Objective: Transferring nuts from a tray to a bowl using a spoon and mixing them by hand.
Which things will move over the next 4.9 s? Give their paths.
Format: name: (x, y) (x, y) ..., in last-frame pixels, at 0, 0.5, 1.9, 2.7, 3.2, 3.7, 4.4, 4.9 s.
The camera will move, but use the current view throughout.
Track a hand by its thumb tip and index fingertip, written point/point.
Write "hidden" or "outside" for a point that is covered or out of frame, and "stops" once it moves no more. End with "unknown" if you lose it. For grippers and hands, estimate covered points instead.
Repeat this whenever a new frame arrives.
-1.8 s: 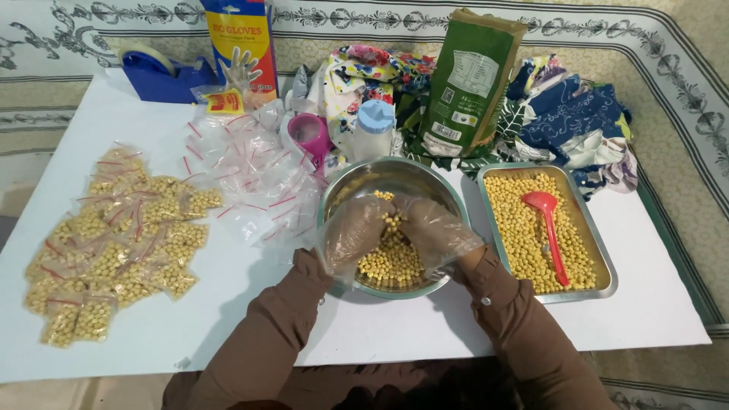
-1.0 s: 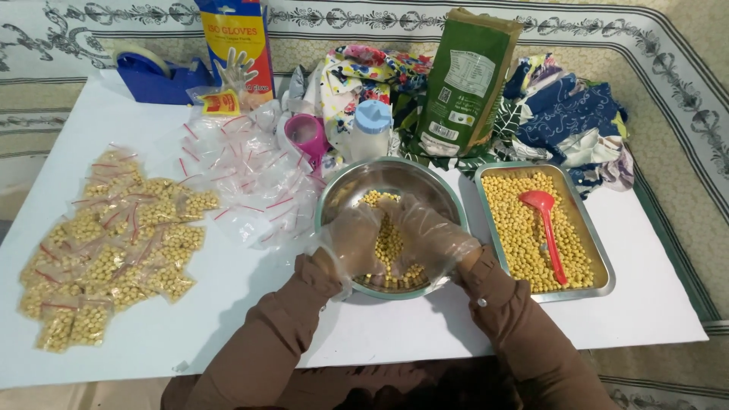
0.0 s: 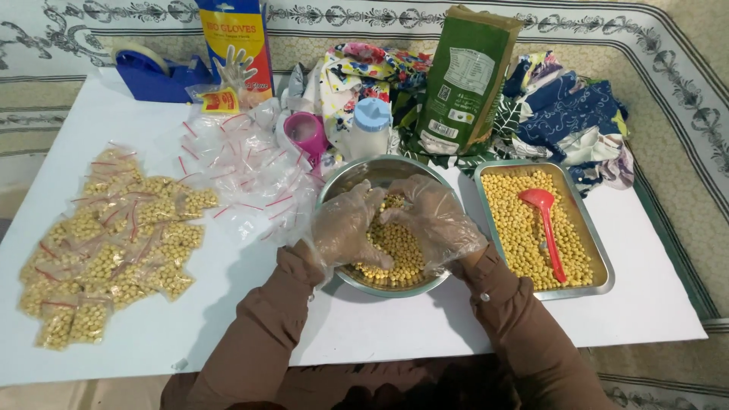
left hand: (395, 272)/(382, 191) (383, 255)/(380, 229) (374, 260)/(369, 226) (382, 208)/(384, 197) (383, 274)/(368, 223) (372, 223)/(354, 237) (383, 280)/(380, 210) (379, 240)/(378, 238)
right hand: (382, 220)/(386, 192) (376, 286)/(379, 221) (384, 275)/(388, 228) (387, 201)/(386, 197) (393, 288)/(380, 209) (404, 236)/(386, 228) (380, 269)/(398, 198) (387, 260)/(390, 225)

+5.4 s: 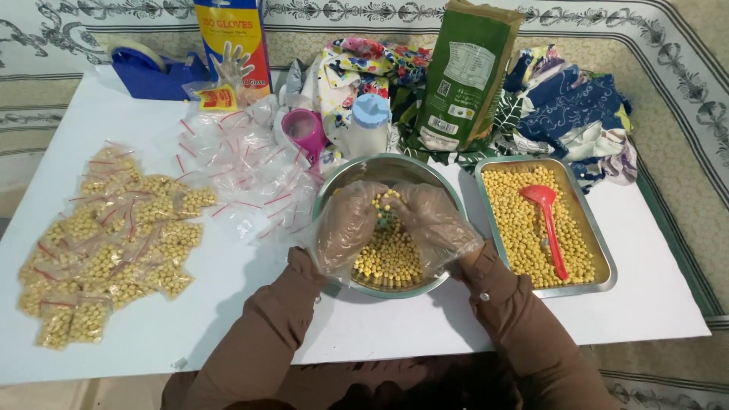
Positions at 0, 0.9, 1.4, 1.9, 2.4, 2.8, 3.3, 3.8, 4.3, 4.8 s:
left hand: (376, 208)/(386, 188) (389, 239)/(391, 214) (381, 206)/(390, 195) (391, 260)/(382, 184) (367, 235)/(378, 224) (378, 210)/(394, 202) (379, 204)/(389, 190) (384, 198)/(389, 195) (351, 215)/(350, 208) (288, 258)/(275, 220)
right hand: (391, 203)/(386, 205) (383, 270)/(371, 217) (400, 210)/(380, 199) (379, 250)/(385, 198) (367, 264)/(382, 229) (390, 216)/(384, 208) (391, 209)/(386, 200) (391, 208)/(382, 195) (389, 221)/(386, 206) (307, 228)/(302, 222)

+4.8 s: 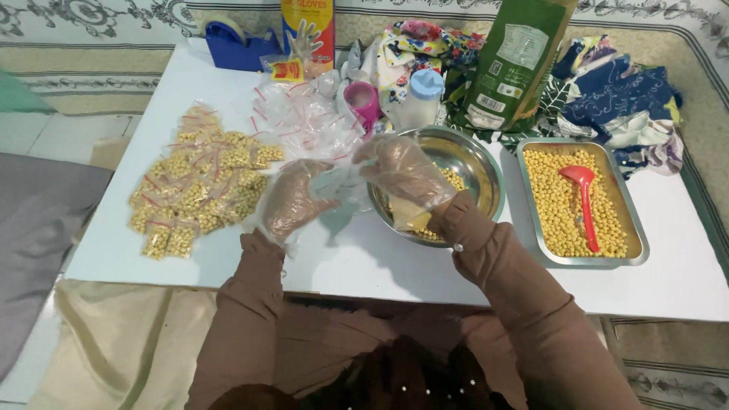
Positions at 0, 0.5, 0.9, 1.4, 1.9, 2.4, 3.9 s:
small clear zip bag: hidden (327, 180) (326, 183) (355, 157) (437, 163) (455, 160) (445, 158)
left hand: (338, 202)/(329, 169) (318, 193)/(321, 181) (317, 185)/(320, 183) (319, 155)/(314, 151) (428, 143)/(417, 132) (461, 168)/(461, 121) (445, 160)/(444, 137)
right hand: (361, 170)/(357, 166) (327, 184)/(333, 182) (328, 183)/(332, 180) (366, 159)/(363, 152) (444, 165)/(443, 163) (459, 151)/(462, 162) (447, 150)/(447, 152)

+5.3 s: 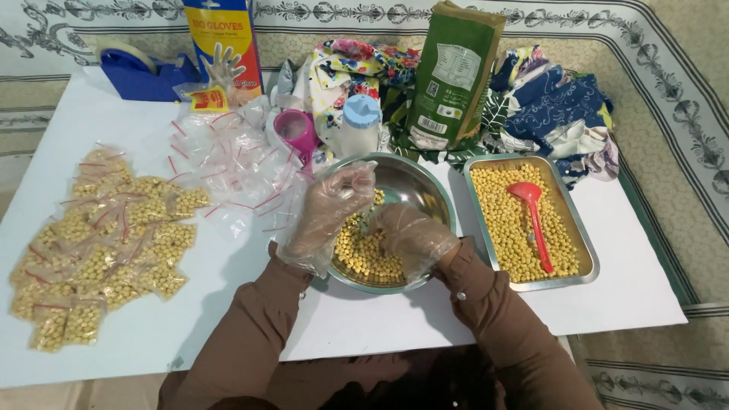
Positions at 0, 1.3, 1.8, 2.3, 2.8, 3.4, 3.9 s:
yellow nuts: (368, 245) (403, 242) (401, 245) (395, 244) stops
small clear zip bag: (362, 189) (395, 218) (396, 210) (379, 203) (373, 205) stops
left hand: (379, 199)/(367, 170) (412, 253)/(384, 230) (390, 232)/(386, 216) (390, 211)/(378, 203) (400, 207)/(383, 199) (393, 204)/(383, 200) (397, 205)/(380, 192)
right hand: (391, 247)/(373, 237) (404, 200)/(400, 199) (403, 194)/(398, 192) (405, 193)/(392, 194) (393, 201)/(383, 201) (386, 196)/(372, 194) (389, 192)/(373, 182)

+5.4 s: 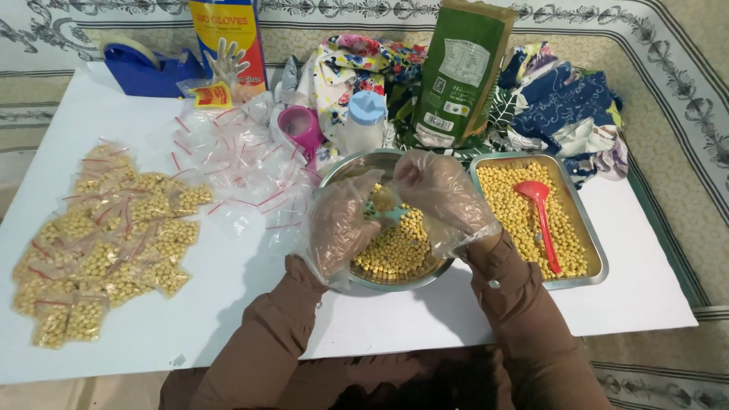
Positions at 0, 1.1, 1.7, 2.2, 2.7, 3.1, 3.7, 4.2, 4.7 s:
yellow nuts: (393, 244) (379, 252) (394, 239) (390, 236) (390, 240) (390, 241) (383, 244) (394, 247) (397, 246)
small clear zip bag: (382, 199) (373, 188) (379, 186) (378, 189) (376, 192) (377, 184) (370, 180) (380, 192) (385, 203)
left hand: (389, 219)/(379, 192) (392, 189)/(385, 178) (395, 191)/(389, 172) (400, 193)/(390, 174) (403, 192)/(394, 185) (390, 190)/(383, 175) (387, 169)/(380, 170) (394, 202)/(392, 184) (395, 215)/(392, 203)
right hand: (402, 194)/(392, 178) (371, 275)/(364, 252) (408, 179)/(401, 178) (391, 178)/(388, 172) (394, 178)/(382, 169) (401, 181)/(390, 176) (387, 252)/(362, 245) (414, 210)/(405, 201) (418, 196)/(394, 192)

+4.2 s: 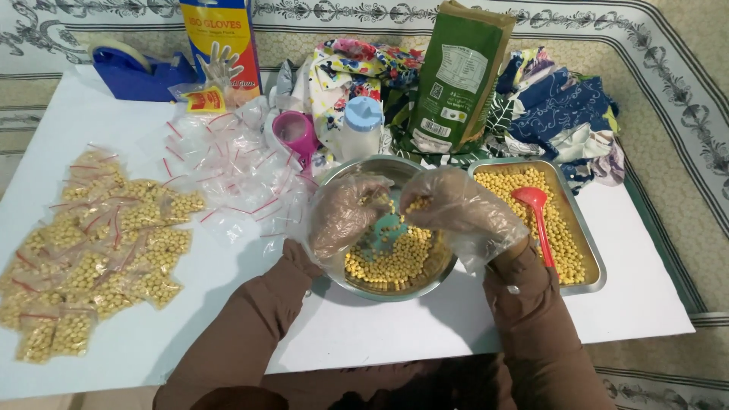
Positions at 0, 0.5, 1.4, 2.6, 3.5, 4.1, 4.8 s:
small clear zip bag: (374, 198) (379, 209) (378, 209) (378, 201) (372, 199) (379, 212) (380, 213)
left hand: (388, 208)/(386, 190) (389, 221)/(386, 209) (391, 223)/(386, 198) (398, 206)/(387, 202) (393, 205)/(381, 194) (403, 226)/(382, 207) (398, 224)/(385, 201)
right hand: (408, 216)/(399, 207) (411, 203)/(388, 199) (398, 195)/(381, 185) (393, 192)/(389, 184) (399, 236)/(403, 233) (397, 207)/(382, 203) (393, 208)/(376, 197)

